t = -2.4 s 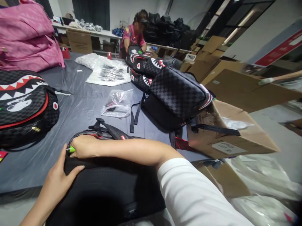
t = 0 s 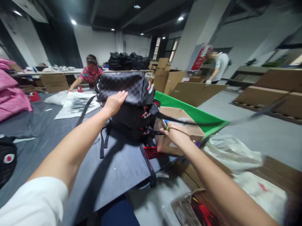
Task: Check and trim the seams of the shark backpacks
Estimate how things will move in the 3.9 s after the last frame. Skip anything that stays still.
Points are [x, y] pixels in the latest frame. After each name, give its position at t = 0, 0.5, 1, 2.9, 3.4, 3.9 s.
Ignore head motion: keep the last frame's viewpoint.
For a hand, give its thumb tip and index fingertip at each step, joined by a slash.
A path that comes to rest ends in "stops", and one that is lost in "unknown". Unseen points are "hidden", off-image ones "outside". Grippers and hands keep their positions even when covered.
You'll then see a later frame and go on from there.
green thread burner pen: [166, 127] [185, 165] [123, 175] hidden hidden hidden
small open cardboard box of supplies: [180, 129] [180, 129] [176, 130] [220, 163] [205, 164] [210, 154]
left hand: [119, 100]/[127, 92] [154, 166]/[156, 148] [131, 175]/[130, 174] unknown
right hand: [163, 128]/[165, 128] [175, 162]/[170, 150] [195, 124]/[209, 119] [236, 167]/[234, 168] [204, 174]/[206, 172] [199, 178]/[192, 174]

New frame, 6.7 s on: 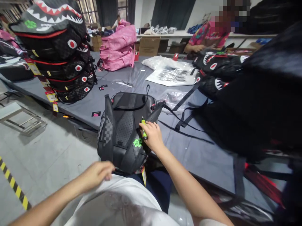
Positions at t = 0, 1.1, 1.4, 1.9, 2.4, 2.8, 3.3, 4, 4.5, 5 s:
black checkered shark backpack: [128, 131] [136, 128] [137, 125] [137, 121] [137, 120] [137, 120] [137, 121] [137, 130] [150, 157] [147, 151]
green thread burner pen: [144, 130] [171, 139] [172, 136] [172, 133] [171, 133] [171, 133] [171, 133] [172, 155] [173, 159] [155, 149]
right hand: [141, 131]/[138, 125] [165, 135]/[168, 133] [168, 130]/[168, 131] [164, 126]/[163, 131] [162, 126]/[161, 130] [161, 126]/[161, 130] [161, 126]/[160, 129] [159, 144]/[163, 135] [164, 149]/[163, 142] [148, 142]/[149, 135]

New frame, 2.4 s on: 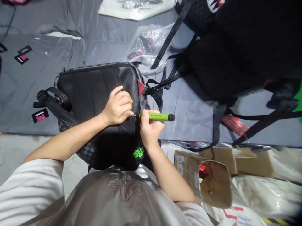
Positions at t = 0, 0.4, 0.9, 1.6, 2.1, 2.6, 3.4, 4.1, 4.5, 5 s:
black checkered shark backpack: [101, 114] [101, 115] [101, 116] [89, 204] [138, 174] [131, 158] [126, 149] [125, 146] stops
green thread burner pen: [157, 117] [157, 117] [157, 118] outside [171, 174] [142, 161] [150, 140] [143, 132] [139, 132] [135, 132]
left hand: [133, 114]/[128, 112] [133, 115]/[129, 112] [134, 115]/[129, 112] [138, 173]/[97, 141] [128, 147]/[126, 133] [129, 120]/[132, 91] [128, 121]/[136, 90] [130, 120]/[136, 91] stops
right hand: [143, 110]/[142, 115] [142, 111]/[142, 115] [141, 111]/[140, 114] [150, 198]/outside [154, 158]/[153, 157] [130, 151]/[127, 145] [139, 138]/[139, 126] [138, 135]/[133, 130] [135, 135]/[130, 132] [131, 134]/[127, 132]

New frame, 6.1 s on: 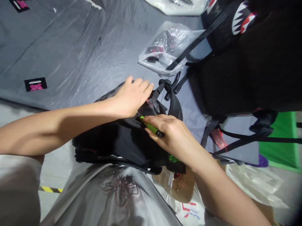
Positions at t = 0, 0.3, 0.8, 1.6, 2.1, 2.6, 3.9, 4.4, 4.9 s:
black checkered shark backpack: [127, 136] [128, 136] [128, 136] [131, 138] [136, 138] [134, 138] [133, 138] stops
green thread burner pen: [151, 126] [151, 126] [151, 127] [147, 131] [129, 128] [124, 122] stops
left hand: [143, 110]/[158, 83] [142, 111]/[158, 84] [137, 111]/[156, 84] [112, 107]/[140, 82] [108, 107]/[133, 78] stops
right hand: [147, 127]/[141, 124] [147, 127]/[142, 125] [148, 127]/[142, 121] [144, 133]/[138, 126] [124, 127]/[119, 120] [120, 123]/[117, 116] [120, 122]/[115, 115] stops

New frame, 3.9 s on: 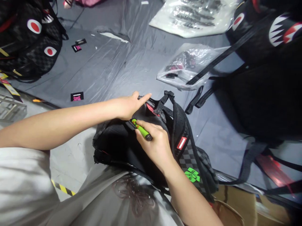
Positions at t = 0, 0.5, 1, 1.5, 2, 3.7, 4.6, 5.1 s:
black checkered shark backpack: [150, 149] [149, 149] [148, 150] [147, 146] [143, 148] [145, 141] [149, 151] [143, 151]
green thread burner pen: [142, 129] [143, 129] [143, 130] [143, 130] [151, 133] hidden [184, 139] [184, 138]
black and pink card tag: [77, 96] [77, 96] [77, 96] [77, 96] [77, 96] [88, 102] [150, 135] hidden
left hand: [129, 115]/[151, 94] [129, 115]/[151, 95] [129, 114]/[151, 94] [129, 115]/[151, 94] [130, 114]/[150, 94] [88, 105]/[87, 100] [129, 133]/[131, 117] [123, 126]/[119, 108]
right hand: [139, 130]/[135, 124] [140, 131]/[136, 124] [139, 130]/[135, 123] [139, 129]/[135, 123] [150, 131]/[147, 125] unknown

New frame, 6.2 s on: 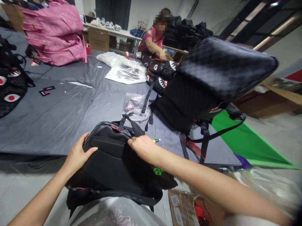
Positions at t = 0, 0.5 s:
black checkered shark backpack: [116, 166] [124, 163]
right hand: [136, 145]/[133, 146] [132, 110]/[132, 102]

